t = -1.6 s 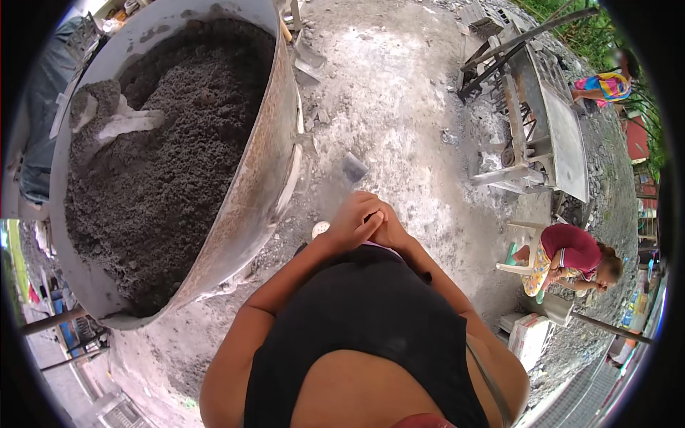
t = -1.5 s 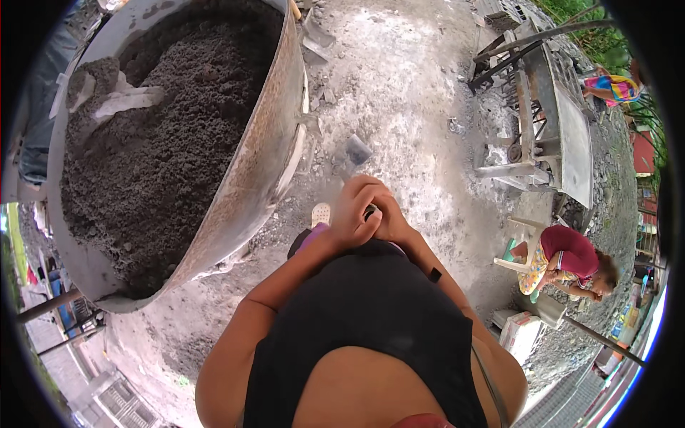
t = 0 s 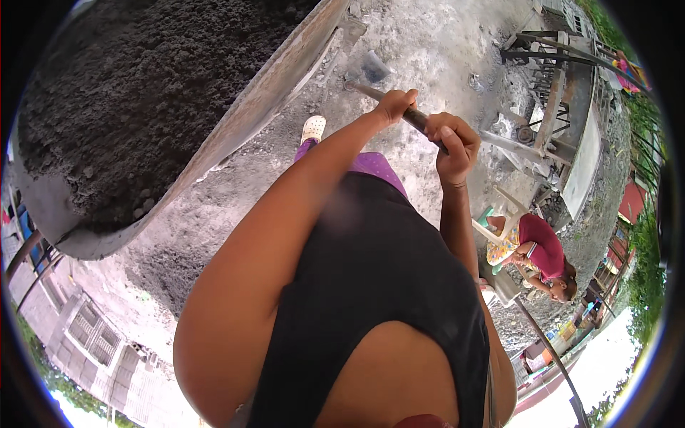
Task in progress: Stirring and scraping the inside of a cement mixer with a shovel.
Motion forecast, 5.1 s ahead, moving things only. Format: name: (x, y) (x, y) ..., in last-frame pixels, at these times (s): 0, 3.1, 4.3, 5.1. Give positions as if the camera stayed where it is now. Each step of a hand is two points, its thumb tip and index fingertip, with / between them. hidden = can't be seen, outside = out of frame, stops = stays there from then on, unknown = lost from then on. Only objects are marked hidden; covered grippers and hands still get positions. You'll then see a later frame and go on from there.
long metal-handled hoe-like shovel: (415, 117) outside outside outside

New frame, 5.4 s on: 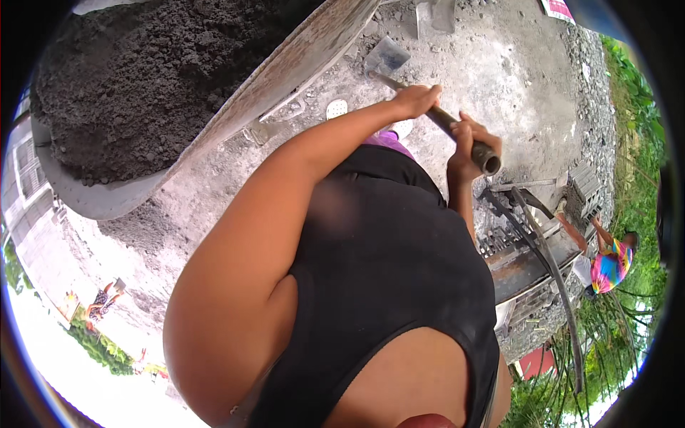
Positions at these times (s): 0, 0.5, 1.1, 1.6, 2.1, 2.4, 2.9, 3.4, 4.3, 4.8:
long metal-handled hoe-like shovel: (437, 114) (460, 122) (420, 108) (436, 129) (447, 84) (430, 86) (441, 116) (475, 109) (438, 90) (452, 103)
left hand: (445, 96)/(437, 107) (548, 145)/(532, 148) (412, 80)/(417, 89) (519, 120)/(502, 145) (516, 92)/(499, 95) (426, 56)/(421, 63) (493, 101)/(498, 125) (551, 139)/(521, 165) (428, 63)/(439, 78) (454, 78)/(462, 98)

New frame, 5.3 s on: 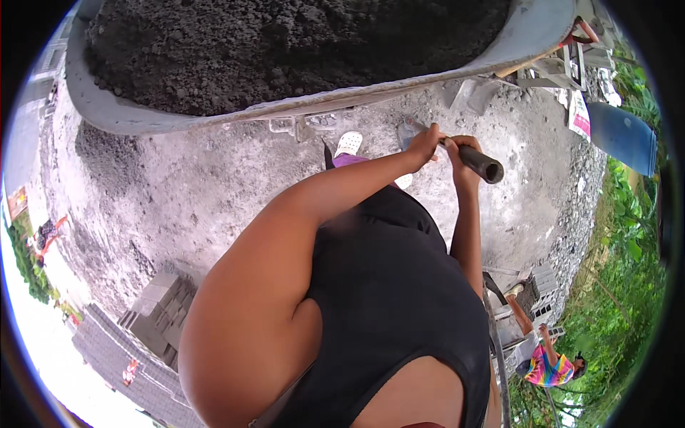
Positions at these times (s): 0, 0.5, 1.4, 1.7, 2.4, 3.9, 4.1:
long metal-handled hoe-like shovel: (444, 141) (441, 143) (449, 204) (475, 219) (489, 173) (542, 119) (539, 101)
left hand: (441, 126)/(445, 135) (435, 120)/(431, 113) (510, 239)/(502, 234) (517, 262)/(508, 258) (503, 168)/(500, 172) (585, 94)/(577, 103) (526, 93)/(513, 87)
right hand: (449, 139)/(453, 142) (449, 136)/(453, 137) (457, 192)/(460, 171) (483, 220)/(478, 203) (520, 219)/(528, 217) unknown

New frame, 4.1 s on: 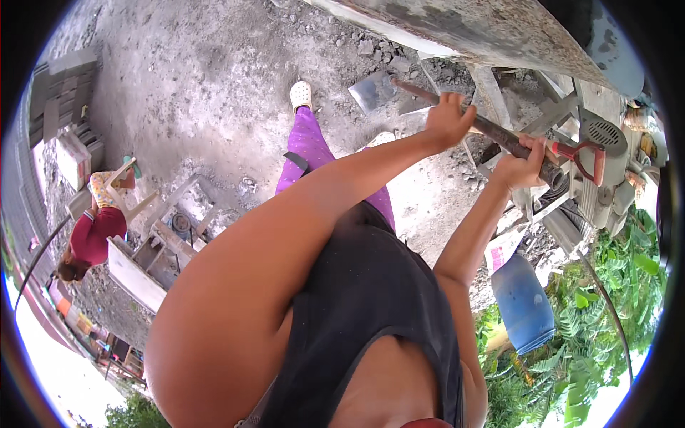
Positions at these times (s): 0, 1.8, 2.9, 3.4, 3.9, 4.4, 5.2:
long metal-handled hoe-like shovel: (479, 123) (456, 66) (468, 98) (485, 124) (465, 104) (480, 122) (470, 96)
left hand: (473, 109)/(465, 98) (264, 129)/(257, 136) (262, 128)/(266, 130) (291, 86)/(295, 91) (268, 123)/(271, 125) (280, 87)/(283, 90) (267, 81)/(271, 84)

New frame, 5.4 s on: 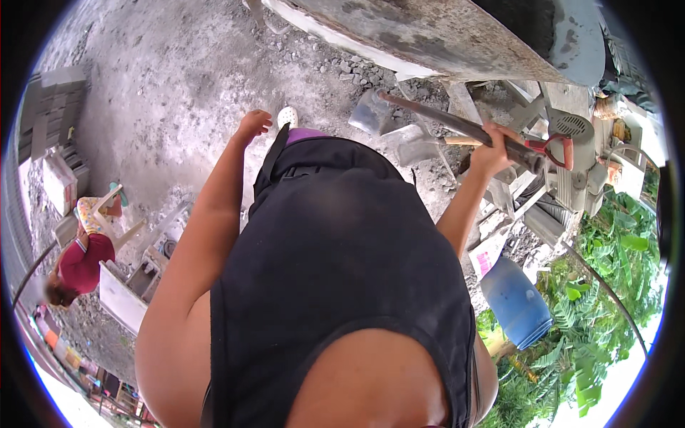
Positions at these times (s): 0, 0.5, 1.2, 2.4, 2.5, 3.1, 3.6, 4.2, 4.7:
long metal-handled hoe-like shovel: (449, 120) (474, 123) (442, 107) (362, 100) (359, 101) (323, 170) (281, 250) (220, 203) (156, 135)
left hand: (265, 113)/(268, 116) (246, 137)/(250, 139) (253, 134)/(257, 136) (245, 146)/(248, 148) (245, 139)/(248, 141) (220, 138)/(225, 138) (270, 248)/(289, 246) (210, 187)/(218, 211) (131, 117)/(148, 139)
right hand: (497, 122)/(505, 127) (608, 197)/(598, 181) (494, 103)/(493, 105) (361, 120)/(369, 119) (359, 126)/(367, 124) (317, 202)/(321, 192) (272, 241)/(276, 228) (219, 193)/(221, 186) (172, 141)/(174, 128)

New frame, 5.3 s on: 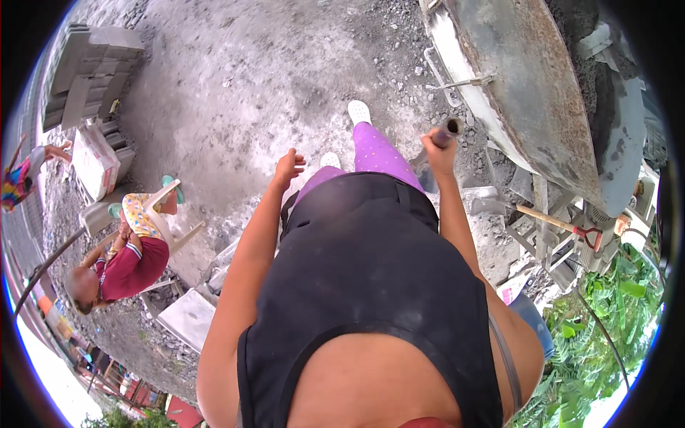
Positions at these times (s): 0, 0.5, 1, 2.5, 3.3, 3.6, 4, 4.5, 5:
long metal-handled hoe-like shovel: (440, 140) (487, 130) (485, 100) (440, 71) (447, 66) (453, 61) (441, 74) (449, 78) (444, 54)
left hand: (294, 148)/(304, 156) (323, 94)/(324, 104) (447, 139)/(472, 123) (439, 111)/(444, 102) (450, 93)/(452, 80) (459, 95)/(460, 84) (447, 106)/(444, 96) (458, 119)/(452, 109) (453, 86)/(449, 73)
right hand: (422, 133)/(426, 137) (480, 134)/(485, 133) (538, 130)/(537, 132) (492, 85)/(498, 78) (540, 63)/(519, 64) (563, 70)/(533, 67) (538, 74)/(513, 73) (556, 59)/(534, 63) (521, 42)/(509, 50)

